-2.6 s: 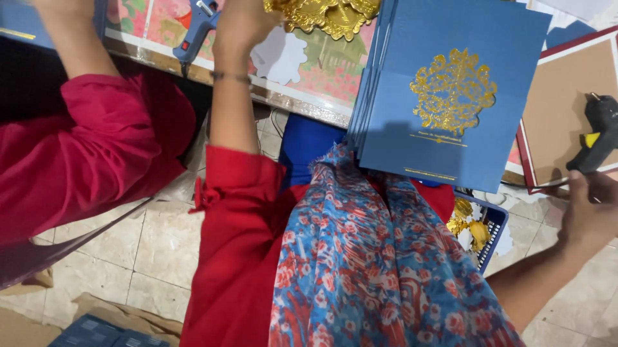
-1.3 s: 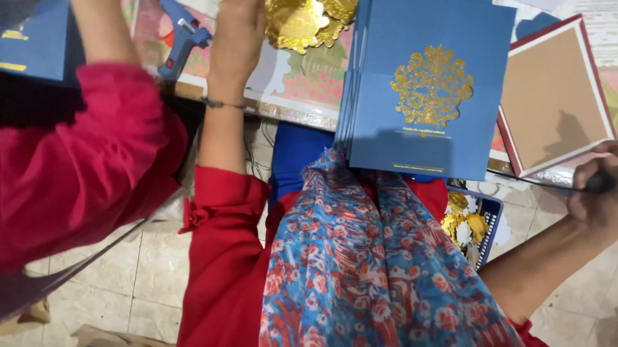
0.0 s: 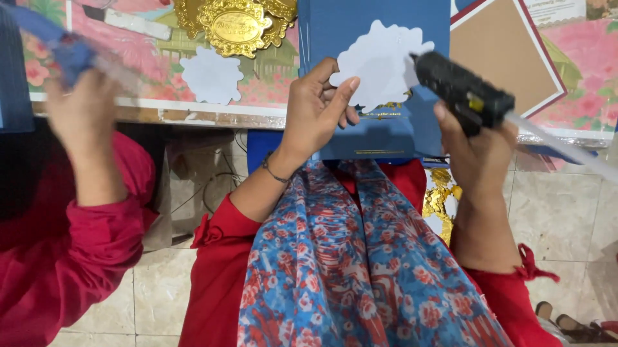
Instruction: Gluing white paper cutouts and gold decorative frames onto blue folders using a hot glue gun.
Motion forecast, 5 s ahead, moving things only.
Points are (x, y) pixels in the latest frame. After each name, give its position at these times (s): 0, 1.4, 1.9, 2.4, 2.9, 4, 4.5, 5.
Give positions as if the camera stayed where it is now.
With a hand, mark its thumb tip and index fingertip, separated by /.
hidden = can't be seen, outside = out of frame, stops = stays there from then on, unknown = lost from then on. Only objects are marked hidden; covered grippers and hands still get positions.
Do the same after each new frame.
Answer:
black hot glue gun: (465, 92) (552, 66) (516, 66) (521, 75) stops
gold ornamental frame with white back: (380, 66) (332, 44) (364, 22) outside (388, 29) (428, 48) (391, 67) (382, 76)
left hand: (358, 83)/(340, 95) (309, 68)/(305, 74) outside (371, 40)/(378, 32) (393, 88)/(386, 106) (331, 71)/(326, 35) (340, 71)/(344, 54) (363, 100)/(351, 58)
right hand: (441, 107)/(446, 117) (528, 83)/(533, 95) (523, 80)/(526, 90) (429, 95)/(430, 83) (391, 78)/(393, 81) (459, 63)/(473, 40) (424, 62)/(428, 43) (411, 72)/(417, 53)

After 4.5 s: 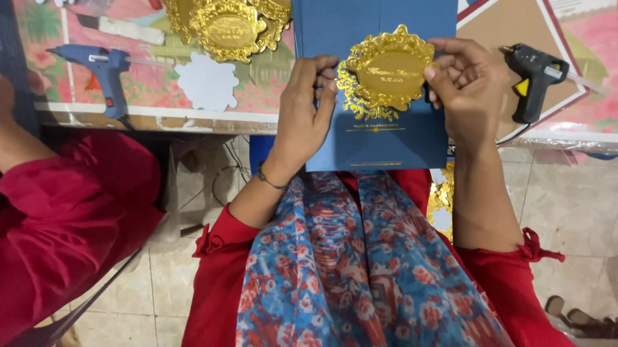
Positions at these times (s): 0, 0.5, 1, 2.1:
gold ornamental frame with white back: (390, 69) (379, 80) (378, 82) (385, 75)
left hand: (331, 81)/(337, 60) (359, 107)/(344, 66) (358, 109)/(344, 74) (393, 131)/(371, 75)
right hand: (425, 65)/(430, 44) (411, 76)/(418, 55) (406, 80)/(415, 58) (387, 87)/(392, 76)

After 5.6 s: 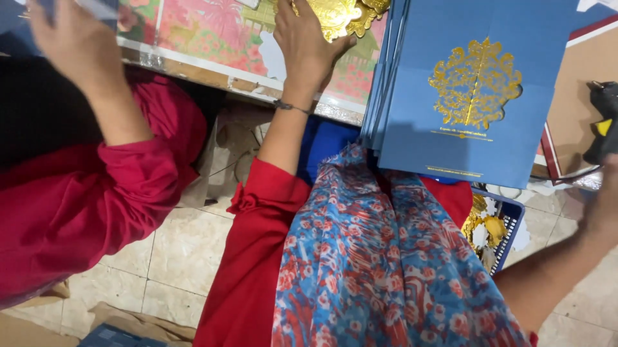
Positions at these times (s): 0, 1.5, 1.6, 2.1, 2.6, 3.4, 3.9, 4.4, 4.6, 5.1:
black hot glue gun: (605, 116) outside outside (536, 162) (510, 167) (524, 141) (524, 177) (604, 94) (615, 101) (615, 101)
gold ornamental frame with white back: (331, 13) (333, 34) (366, 40) (479, 112) (460, 103) (455, 112) (443, 102) (415, 61) (446, 74) (532, 82)
left hand: (355, 35)/outside (311, 44)/(309, 28) (339, 46)/(345, 43) (445, 110)/(441, 116) (427, 102)/(414, 112) (423, 110)/(404, 121) (411, 102)/(402, 118) (379, 77)/(361, 105) (409, 92)/(385, 118) (449, 118)/(472, 111)

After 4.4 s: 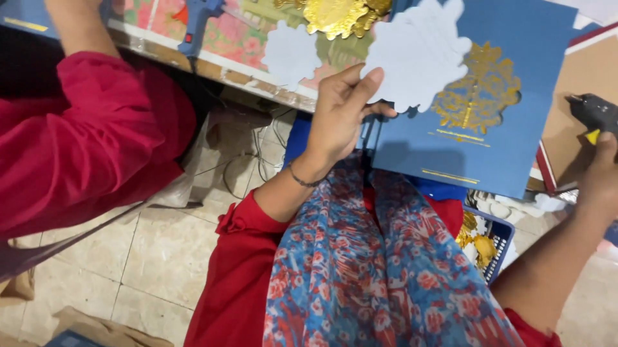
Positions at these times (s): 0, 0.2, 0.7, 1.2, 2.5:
black hot glue gun: (597, 116) (613, 120) stops
gold ornamental frame with white back: (417, 54) (446, 64) (528, 91) (476, 88) (469, 89)
left hand: (378, 75)/(357, 105) (409, 88)/(382, 117) (449, 121)/(474, 113) (432, 81)/(434, 60) (435, 112)/(436, 76)
right hand: (608, 133)/(592, 144) (587, 136)/(597, 127) (553, 107)/(585, 119) (503, 93)/(525, 70) (493, 95)/(509, 72)

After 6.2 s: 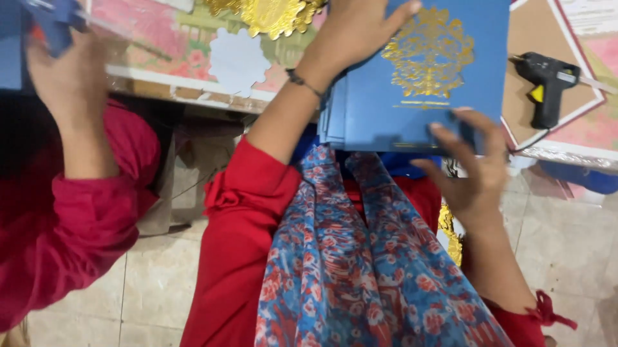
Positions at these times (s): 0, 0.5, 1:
right hand: (419, 154)/(442, 126) (391, 144)/(404, 123) (421, 149)/(432, 130)

